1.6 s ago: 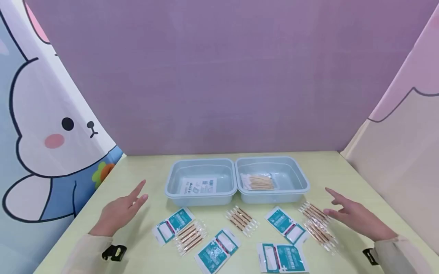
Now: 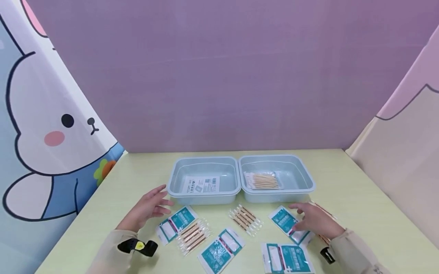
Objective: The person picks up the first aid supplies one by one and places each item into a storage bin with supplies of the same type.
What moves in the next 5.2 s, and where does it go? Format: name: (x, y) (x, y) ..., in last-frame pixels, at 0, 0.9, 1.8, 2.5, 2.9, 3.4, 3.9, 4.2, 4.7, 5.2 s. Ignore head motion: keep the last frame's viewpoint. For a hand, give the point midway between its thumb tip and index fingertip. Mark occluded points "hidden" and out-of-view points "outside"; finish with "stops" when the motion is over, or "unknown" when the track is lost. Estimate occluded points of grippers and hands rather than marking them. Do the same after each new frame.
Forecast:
teal and white flat packet: (290, 225) (290, 225) (289, 228) (280, 219) (268, 208) (248, 194) (233, 180) (219, 176) (211, 173) (208, 177)
right hand: (289, 219) (285, 220) (284, 215) (274, 206) (264, 195) (245, 181) (228, 170) (216, 166) (205, 163) (203, 168)

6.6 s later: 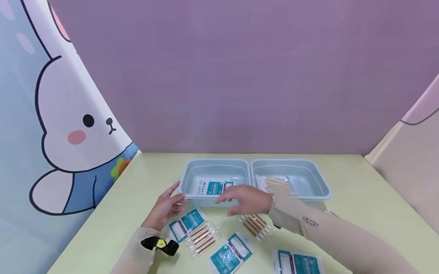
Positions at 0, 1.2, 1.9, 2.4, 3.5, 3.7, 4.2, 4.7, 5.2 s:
teal and white flat packet: (230, 254) (230, 254) (230, 255) (233, 255) (232, 236) (230, 230) (220, 202) (213, 176) (214, 168)
right hand: (220, 211) (234, 250) (235, 254) (235, 255) (230, 231) (228, 225) (220, 197) (217, 171) (216, 163)

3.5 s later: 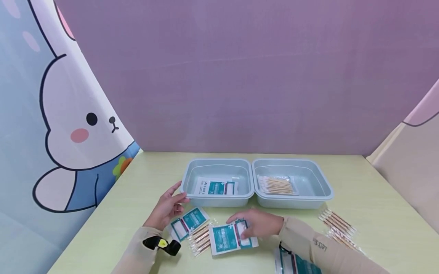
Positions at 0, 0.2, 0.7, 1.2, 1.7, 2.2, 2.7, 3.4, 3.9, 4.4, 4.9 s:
teal and white flat packet: (233, 237) (231, 230) (221, 203) (214, 176) (215, 168) (216, 173) (220, 176) (220, 189) stops
right hand: (231, 232) (229, 225) (221, 197) (219, 171) (217, 163) (218, 166) (223, 167) (244, 183) (286, 235) (308, 255) (302, 264)

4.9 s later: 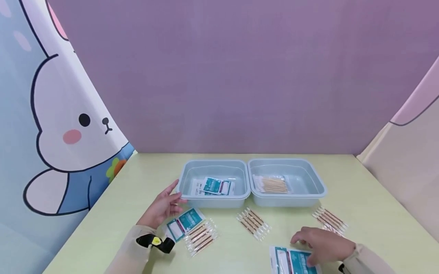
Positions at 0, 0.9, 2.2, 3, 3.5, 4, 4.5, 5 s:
teal and white flat packet: (295, 261) (283, 240) (246, 189) (221, 175) (210, 172) (207, 174) (213, 175) (211, 185)
right hand: (299, 258) (284, 238) (253, 188) (227, 173) (214, 169) (209, 170) (216, 169) (221, 170)

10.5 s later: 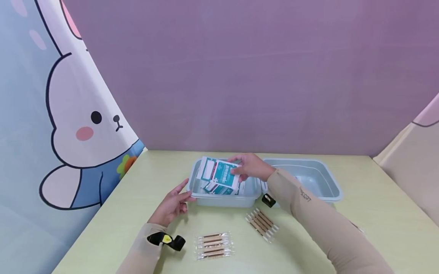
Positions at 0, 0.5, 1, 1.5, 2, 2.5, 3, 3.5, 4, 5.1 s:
teal and white flat packet: (219, 173) (221, 161) (228, 164) (232, 174) (228, 176) (222, 186) stops
left hand: (188, 185) (189, 186) (190, 186) (191, 186) (191, 185) (189, 185) (189, 186) (187, 187) (187, 187) (188, 206)
right hand: (227, 168) (228, 157) (233, 159) (238, 167) (235, 169) (241, 167) (267, 169) (309, 175) (342, 184) (337, 192)

